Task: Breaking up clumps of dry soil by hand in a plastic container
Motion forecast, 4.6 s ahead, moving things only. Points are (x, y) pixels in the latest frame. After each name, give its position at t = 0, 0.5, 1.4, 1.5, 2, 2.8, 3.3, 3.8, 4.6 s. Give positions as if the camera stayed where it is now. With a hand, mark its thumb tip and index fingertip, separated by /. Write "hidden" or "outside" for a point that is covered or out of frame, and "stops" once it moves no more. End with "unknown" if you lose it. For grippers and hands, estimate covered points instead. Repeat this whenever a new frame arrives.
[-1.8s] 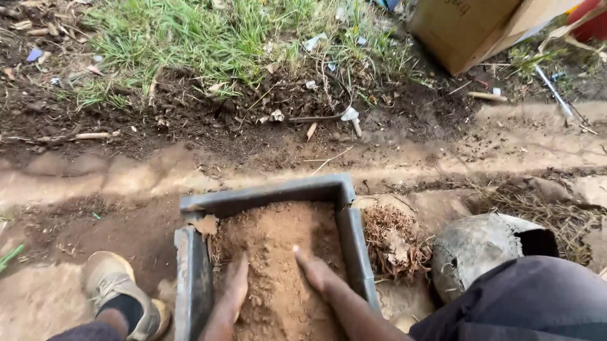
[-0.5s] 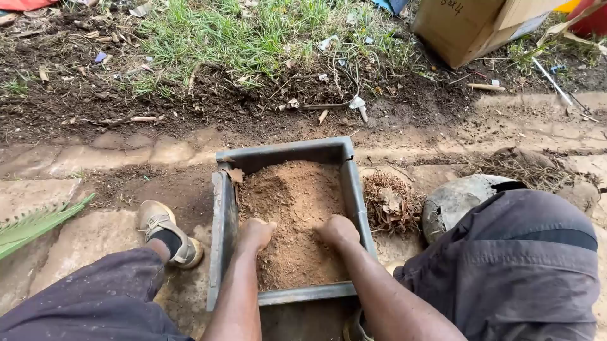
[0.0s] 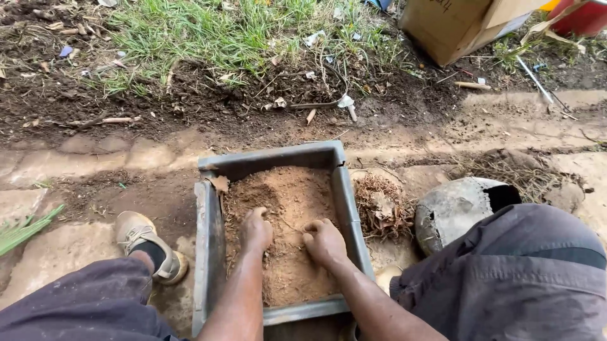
dry reddish-brown soil: (283, 235) (299, 233) (296, 224) (299, 223) (301, 236) (301, 236) (287, 224) (286, 225) (280, 236)
flat dry brown leaf: (220, 184) (220, 184) (249, 189) (253, 190) (271, 193) (345, 194) (393, 194) stops
left hand: (259, 227)/(265, 213) (298, 229)/(300, 226) (226, 189)/(227, 182) (233, 182)/(228, 183) (271, 193)/(272, 189) (261, 213)/(260, 211) (264, 232)/(242, 239) (276, 227)/(268, 221) (298, 228)/(299, 208)
right hand: (305, 237)/(306, 231) (308, 232)/(309, 210) (302, 203)/(299, 216) (302, 202)/(297, 214) (301, 194)/(294, 190) (357, 197)/(357, 194) (304, 223)/(334, 226) (295, 217)/(304, 214) (300, 227)/(300, 222)

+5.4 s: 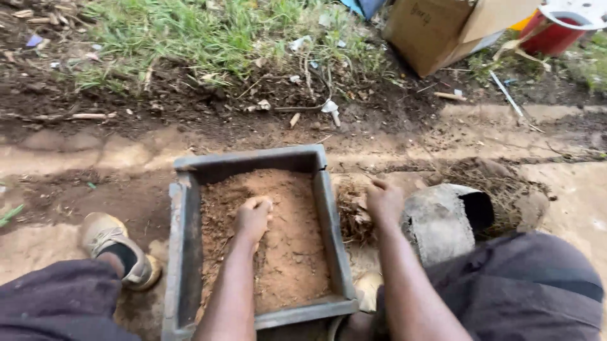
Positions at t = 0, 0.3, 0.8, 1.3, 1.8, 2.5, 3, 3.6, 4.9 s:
dry reddish-brown soil: (264, 239) (264, 239) (266, 229) (271, 235) (273, 226) (274, 230) (268, 235) (271, 232) (273, 232)
left hand: (271, 205)/(270, 202) (244, 216)/(245, 214) (237, 242)/(226, 248) (242, 253)/(231, 264) (260, 217)/(250, 217) (245, 269)/(239, 280) (257, 244)/(246, 242) (245, 271)/(230, 283) (239, 229)/(234, 238)
right hand: (360, 190)/(364, 184) (317, 211)/(318, 205) (297, 231)/(312, 231) (298, 237)/(305, 251) (282, 219)/(290, 217) (290, 265)/(311, 276) (277, 243)/(288, 241) (285, 260)/(307, 272) (299, 222)/(310, 220)

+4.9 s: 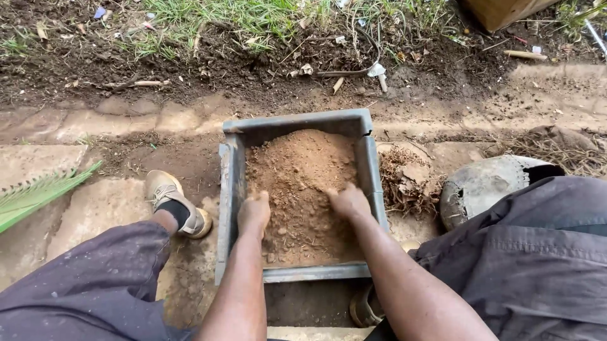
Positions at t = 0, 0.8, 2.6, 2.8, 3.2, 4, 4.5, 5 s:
left hand: (273, 195)/(269, 204) (279, 234)/(277, 239) (266, 213)/(265, 223) (277, 226)/(265, 233) (273, 252)/(269, 253) (288, 213)/(281, 219) (277, 211)/(277, 218) (273, 219)/(274, 219)
right hand: (331, 192)/(343, 191) (299, 194)/(305, 184) (300, 220)/(303, 225) (304, 213)/(309, 220) (314, 209)/(318, 210) (311, 199)/(316, 204) (341, 202)/(347, 192) (339, 210)/(345, 205)

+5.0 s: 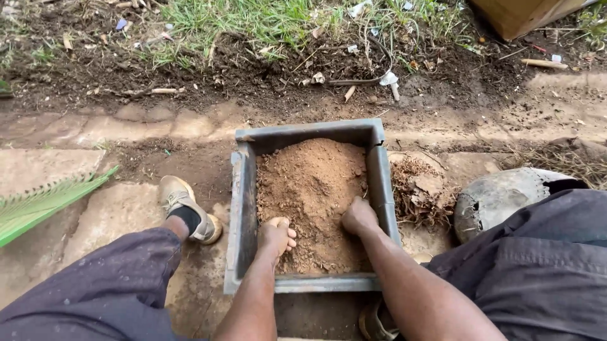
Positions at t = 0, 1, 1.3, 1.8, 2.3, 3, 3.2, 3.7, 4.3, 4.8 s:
dry reddish-brown soil: (313, 207) (310, 207) (311, 208) (310, 209) (309, 210) (306, 212) (307, 209) (306, 208) (299, 208) (306, 208)
left hand: (283, 224)/(284, 223) (278, 230)/(281, 229) (279, 233)/(281, 230) (285, 233)/(288, 235) (301, 206)/(289, 189) (291, 210)/(293, 222) (290, 211)/(295, 225) (278, 213)/(275, 210) (276, 228)/(267, 230) (286, 217)/(268, 219)
right hand: (348, 216)/(354, 211) (346, 210)/(341, 216) (335, 218)/(342, 206) (337, 216)/(340, 224) (325, 226)/(330, 216) (339, 194)/(338, 194) (336, 202)/(336, 204) (328, 214)/(334, 199) (329, 217)/(340, 214) (330, 211)/(353, 200)

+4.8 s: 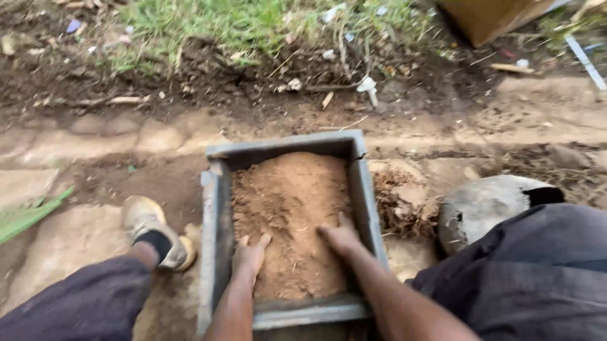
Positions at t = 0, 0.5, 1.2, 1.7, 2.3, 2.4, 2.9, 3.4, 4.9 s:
left hand: (269, 236)/(249, 238) (293, 238)/(284, 241) (258, 228)/(252, 222) (254, 201)/(234, 202) (255, 191)/(262, 201) (264, 198)/(269, 210) (295, 209)/(289, 203) (262, 226)/(262, 235) (269, 222)/(271, 225)
right hand: (317, 228)/(341, 214) (298, 242)/(308, 236) (316, 232)/(337, 210) (316, 195)/(342, 191) (315, 187)/(311, 197) (309, 192)/(306, 202) (309, 201)/(314, 198) (315, 258)/(323, 255) (332, 218)/(348, 185)

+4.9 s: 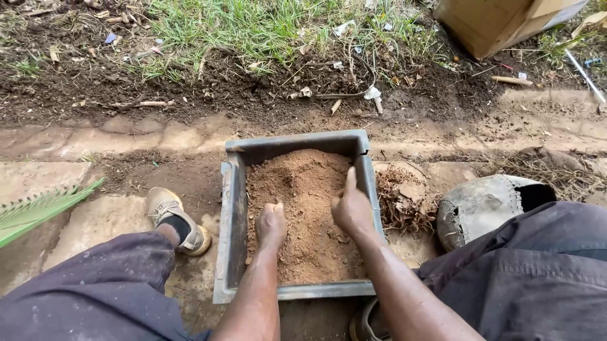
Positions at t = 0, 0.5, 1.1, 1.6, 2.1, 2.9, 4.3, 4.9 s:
dry reddish-brown soil: (303, 216) (303, 216) (305, 215) (297, 215) (299, 216) (295, 220) (297, 230) (311, 215)
left hand: (281, 207)/(282, 211) (280, 215)/(281, 216) (271, 225)/(268, 216) (262, 229)/(262, 226) (268, 234)/(264, 230) (276, 232)/(269, 224) (183, 112)/(218, 104) (276, 211)/(270, 214)
right hand: (338, 198)/(352, 170) (419, 105)/(478, 65) (340, 237)/(344, 235) (323, 225)/(334, 218) (315, 236)/(319, 229) (311, 165)/(322, 146) (568, 41)/(493, 40) (346, 204)/(356, 191)

